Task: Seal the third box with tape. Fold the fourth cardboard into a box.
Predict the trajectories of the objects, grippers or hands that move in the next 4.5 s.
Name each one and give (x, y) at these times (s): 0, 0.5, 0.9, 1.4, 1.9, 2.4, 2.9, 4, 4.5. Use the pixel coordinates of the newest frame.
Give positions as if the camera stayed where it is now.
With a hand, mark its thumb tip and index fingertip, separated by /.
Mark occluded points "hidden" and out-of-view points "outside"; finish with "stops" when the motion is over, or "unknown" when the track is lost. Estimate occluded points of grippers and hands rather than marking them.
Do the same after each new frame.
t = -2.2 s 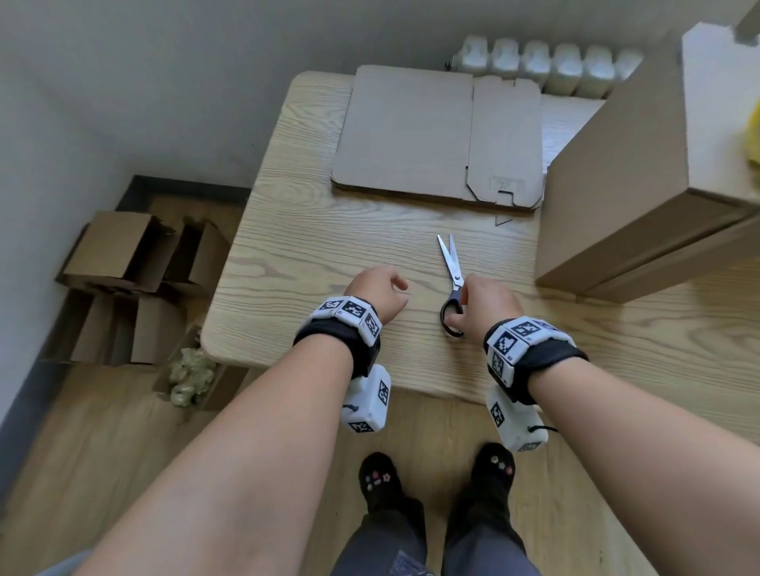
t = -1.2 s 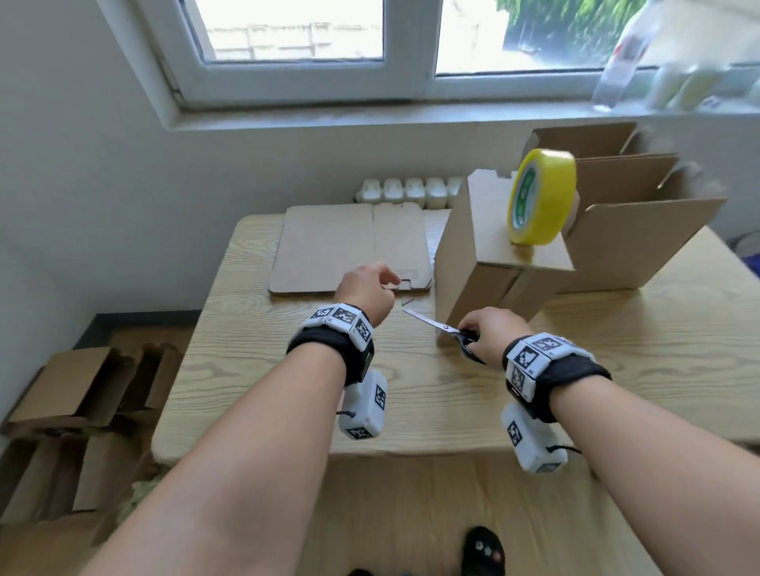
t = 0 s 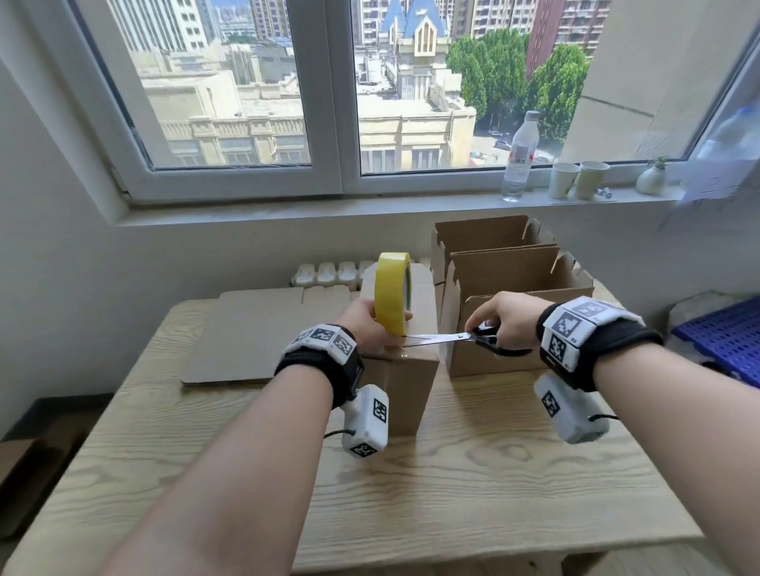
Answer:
black-handled scissors: (469, 338) (459, 337) (446, 336) (448, 334) (411, 294) (316, 350) (286, 428) (292, 472) (292, 472)
yellow tape roll: (393, 292) (388, 292) (394, 292) (378, 282) (326, 278) (221, 375) (199, 437) (216, 444) (187, 442)
left hand: (406, 340)/(411, 318) (400, 338)/(406, 315) (403, 336)/(410, 316) (394, 326)/(399, 301) (341, 322)/(340, 301) (183, 413)/(196, 408) (148, 471)/(172, 458) (186, 420)/(194, 416) (346, 325)/(334, 321)
right hand: (482, 338)/(462, 334) (486, 332)/(457, 336) (468, 329)/(440, 331) (468, 328)/(447, 331) (415, 307)/(410, 292) (292, 359)/(295, 354) (260, 436)/(257, 431) (283, 412)/(276, 409) (399, 324)/(407, 296)

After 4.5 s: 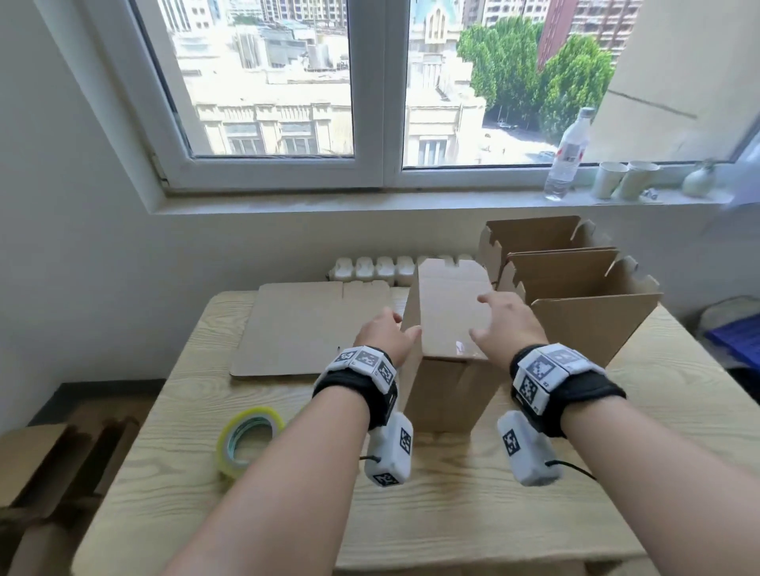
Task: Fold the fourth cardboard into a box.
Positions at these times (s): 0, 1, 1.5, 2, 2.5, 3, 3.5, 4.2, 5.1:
taped cardboard box: (451, 347) (444, 359) (452, 370) (450, 361) (422, 394) (575, 405) (584, 369) (606, 348) (606, 348)
left hand: (417, 326)/(400, 321) (413, 336)/(387, 320) (397, 349)/(442, 304) (369, 403)/(385, 357) (350, 393)/(349, 389) (522, 338)/(504, 369) (543, 336)/(530, 349) (478, 331)/(487, 335) (263, 341)/(274, 339)
right hand: (474, 328)/(479, 298) (450, 371)/(447, 346) (434, 405)/(433, 415) (489, 365)/(548, 311) (465, 400)/(475, 388) (597, 401)/(580, 403) (611, 360)/(593, 367) (543, 320)/(552, 334) (359, 335)/(356, 343)

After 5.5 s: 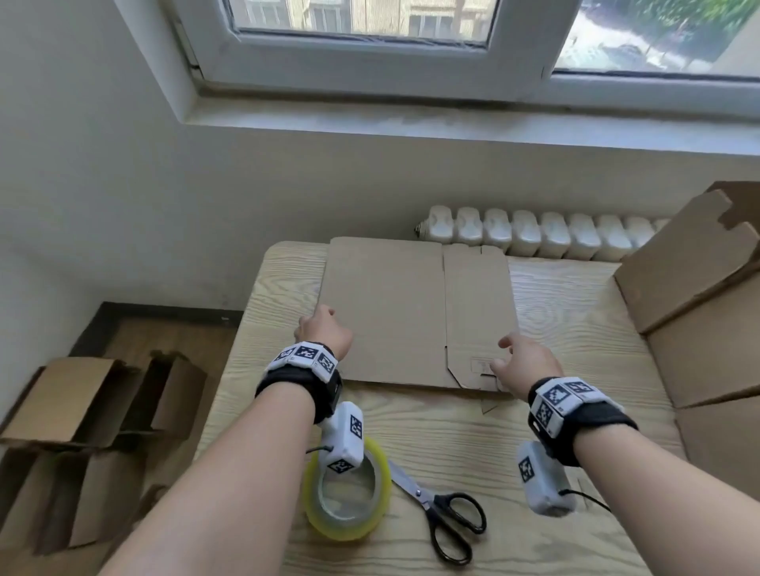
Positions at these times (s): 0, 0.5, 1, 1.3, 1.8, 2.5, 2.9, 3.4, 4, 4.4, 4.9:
foldable cardboard box blank: (418, 314) (417, 313) (424, 301) (438, 298) (525, 350) (594, 454) (589, 467) (597, 483) (587, 471) (623, 464) (609, 439)
left hand: (340, 333)/(330, 312) (341, 329)/(310, 309) (344, 323)/(330, 298) (327, 299)/(341, 291) (430, 279)/(371, 220) (534, 301)/(422, 283) (534, 322)/(435, 308) (565, 388)/(456, 346) (479, 410)/(451, 411) (511, 390)/(456, 401) (471, 397)/(449, 390)
right hand: (497, 360)/(501, 343) (488, 354)/(492, 337) (482, 334)/(490, 307) (530, 264)/(562, 195) (653, 313)/(637, 253) (687, 397)/(647, 373) (657, 388)/(692, 439) (671, 403)/(669, 388) (720, 453)/(665, 385) outside outside

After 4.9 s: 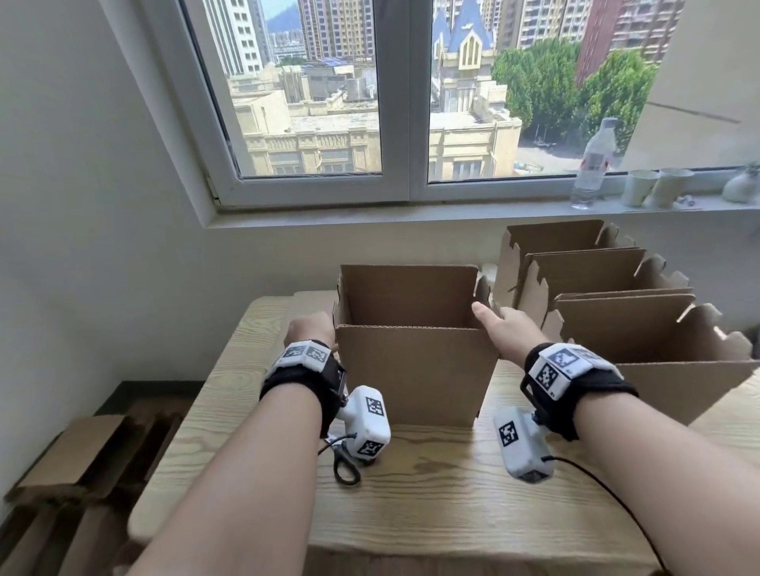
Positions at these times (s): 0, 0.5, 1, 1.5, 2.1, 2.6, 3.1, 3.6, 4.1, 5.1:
foldable cardboard box blank: (414, 347) (411, 343) (413, 340) (419, 337) (410, 320) (418, 326) (423, 376) (426, 360) (439, 353) (433, 351)
left hand: (327, 318)/(327, 329) (335, 368)/(337, 373) (352, 398)/(346, 396) (347, 405)/(350, 403) (350, 357)/(352, 361) (346, 283)/(349, 310) (337, 329)/(354, 313) (369, 319)/(377, 301) (381, 338)/(381, 302) (363, 333)/(374, 307)
right hand: (474, 303)/(481, 318) (457, 314)/(466, 333) (456, 408)/(456, 384) (455, 415)/(458, 385) (453, 342)/(465, 347) (465, 299)/(486, 311) (503, 325)/(490, 342) (509, 334)/(479, 332) (521, 327)/(504, 322) (506, 322)/(497, 310)

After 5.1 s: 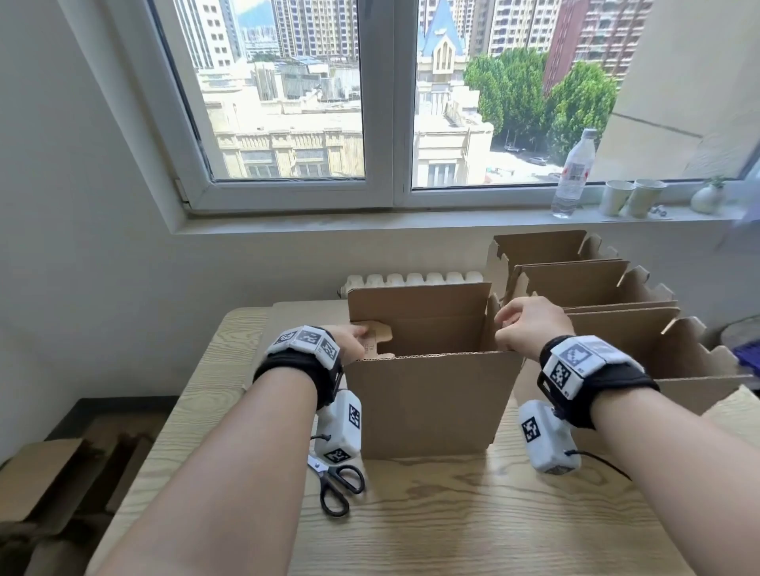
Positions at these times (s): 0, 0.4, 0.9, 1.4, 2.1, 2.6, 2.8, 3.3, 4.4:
left hand: (353, 354)/(363, 325) (359, 354)/(365, 327) (371, 362)/(367, 320) (399, 340)/(383, 331) (395, 348)/(372, 349) (394, 352)/(368, 332) (390, 353)/(353, 277) (388, 345)/(381, 322) (377, 339)/(356, 347)
right hand: (503, 340)/(493, 328) (509, 358)/(506, 346) (448, 348)/(473, 350) (479, 317)/(467, 347) (477, 321)/(488, 343) (477, 351)/(486, 338) (475, 349)/(499, 286) (470, 348)/(477, 332) (489, 339)/(491, 315)

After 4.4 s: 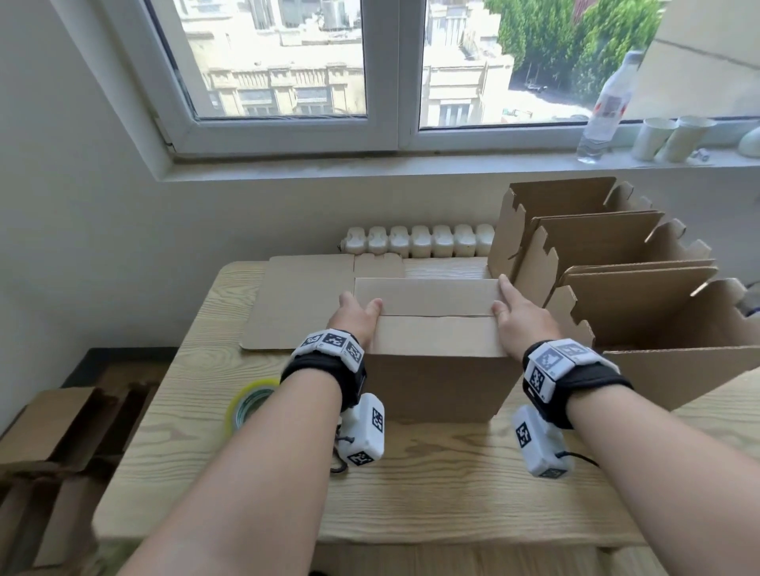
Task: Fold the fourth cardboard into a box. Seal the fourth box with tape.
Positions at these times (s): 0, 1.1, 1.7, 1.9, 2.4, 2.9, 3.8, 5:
yellow tape roll: (253, 407) (253, 407) (253, 407) (253, 407) (265, 411) (260, 404) (277, 392) (288, 397)
left hand: (376, 298)/(354, 306) (301, 285)/(311, 280) (164, 358)/(183, 353) (165, 383)/(181, 380) (188, 409)/(203, 406) (225, 423)/(242, 373) (242, 408)/(256, 371) (247, 407)/(269, 368)
right hand: (499, 301)/(502, 274) (403, 279)/(395, 272) (250, 352)/(243, 351) (254, 388)/(250, 391) (242, 451)/(248, 429) (224, 388)/(254, 392) (254, 378)/(256, 390) (278, 383)/(280, 397)

